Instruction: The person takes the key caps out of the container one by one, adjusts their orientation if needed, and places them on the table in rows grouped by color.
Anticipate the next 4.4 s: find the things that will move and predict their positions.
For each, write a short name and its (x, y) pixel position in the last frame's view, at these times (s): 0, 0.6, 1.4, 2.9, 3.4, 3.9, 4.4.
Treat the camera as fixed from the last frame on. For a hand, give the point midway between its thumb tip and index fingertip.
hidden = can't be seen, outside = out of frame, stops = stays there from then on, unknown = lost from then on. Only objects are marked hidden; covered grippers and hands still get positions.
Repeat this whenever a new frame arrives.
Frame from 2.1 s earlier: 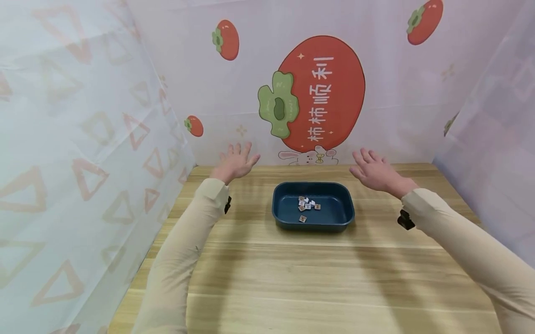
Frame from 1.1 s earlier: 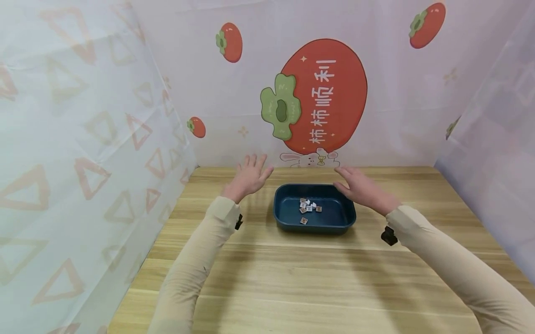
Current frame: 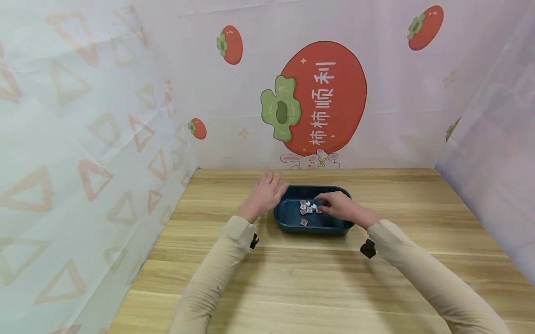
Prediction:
pink key cap: (304, 223) (304, 223) (303, 222) (313, 212) (321, 205) (331, 197) (340, 193)
left hand: (285, 178) (292, 189) (294, 193) (288, 193) stops
right hand: (317, 206) (311, 215) (303, 222) (313, 216) (321, 208) (328, 197) (339, 195)

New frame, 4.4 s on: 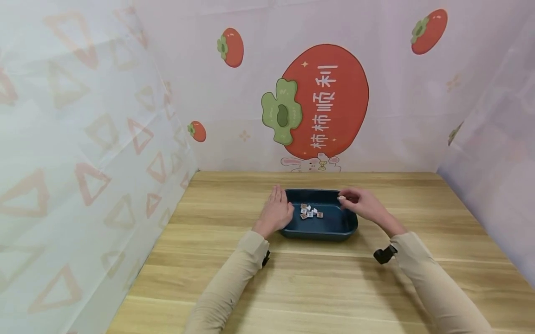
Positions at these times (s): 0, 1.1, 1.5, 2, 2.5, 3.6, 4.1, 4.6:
pink key cap: (341, 198) (364, 205) (368, 212) (369, 217) (370, 217) (373, 216) stops
right hand: (341, 199) (364, 207) (369, 214) (370, 219) (371, 218) (374, 216) (368, 205) (349, 201)

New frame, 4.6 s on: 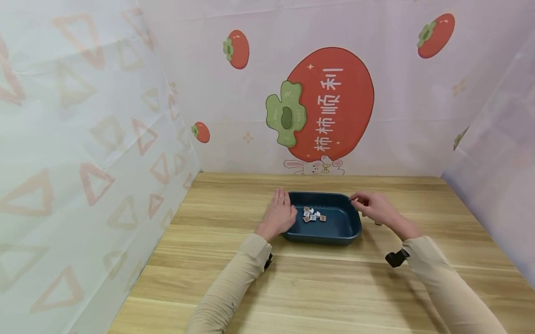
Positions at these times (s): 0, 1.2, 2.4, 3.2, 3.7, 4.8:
pink key cap: (323, 218) (323, 218) (322, 217) (324, 214) (328, 209) (348, 205)
right hand: (353, 204) (326, 216) (321, 220) (325, 215) (327, 212) (347, 208)

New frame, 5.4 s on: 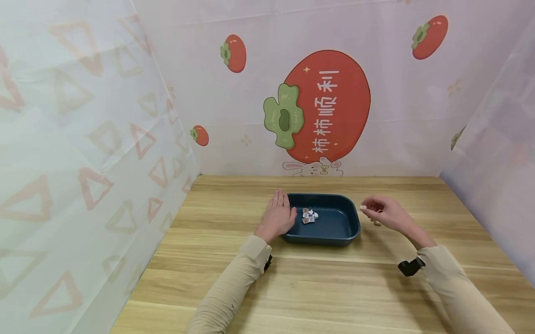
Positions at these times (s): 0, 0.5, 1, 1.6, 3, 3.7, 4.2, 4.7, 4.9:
pink key cap: (363, 208) (375, 210) (385, 215) (388, 221) stops
right hand: (363, 211) (376, 212) (387, 217) (391, 223) (384, 216) (367, 206) (349, 207) (338, 209) (333, 211)

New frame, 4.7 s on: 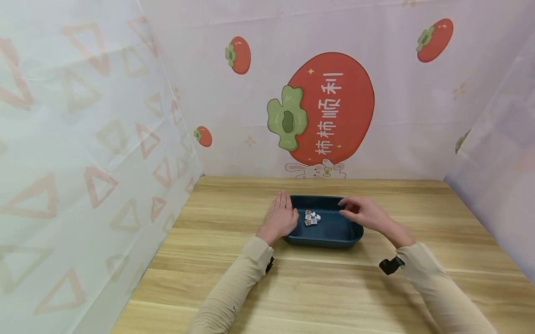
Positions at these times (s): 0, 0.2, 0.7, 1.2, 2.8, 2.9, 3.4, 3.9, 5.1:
pink key cap: (308, 223) (308, 223) (308, 223) (308, 223) (308, 222) (308, 222) (313, 219) (319, 214) (340, 208)
right hand: (341, 211) (336, 213) (321, 215) (313, 221) (307, 225) (307, 226) (312, 223) (318, 217) (339, 210)

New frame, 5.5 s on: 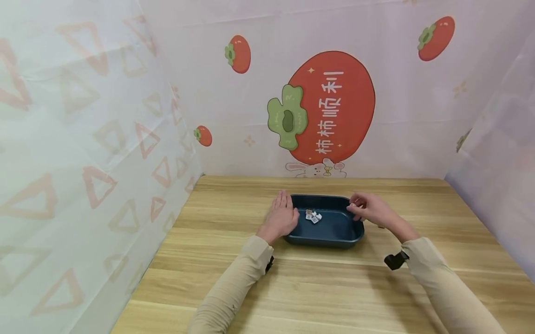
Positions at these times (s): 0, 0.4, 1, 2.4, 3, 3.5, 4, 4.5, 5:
pink key cap: (350, 206) (360, 205) (377, 210) (400, 225) (400, 225) (400, 227) (400, 227) (400, 227) hidden
right hand: (350, 208) (361, 209) (377, 213) (401, 227) (400, 227) (404, 221) (389, 212) (373, 209) (358, 209)

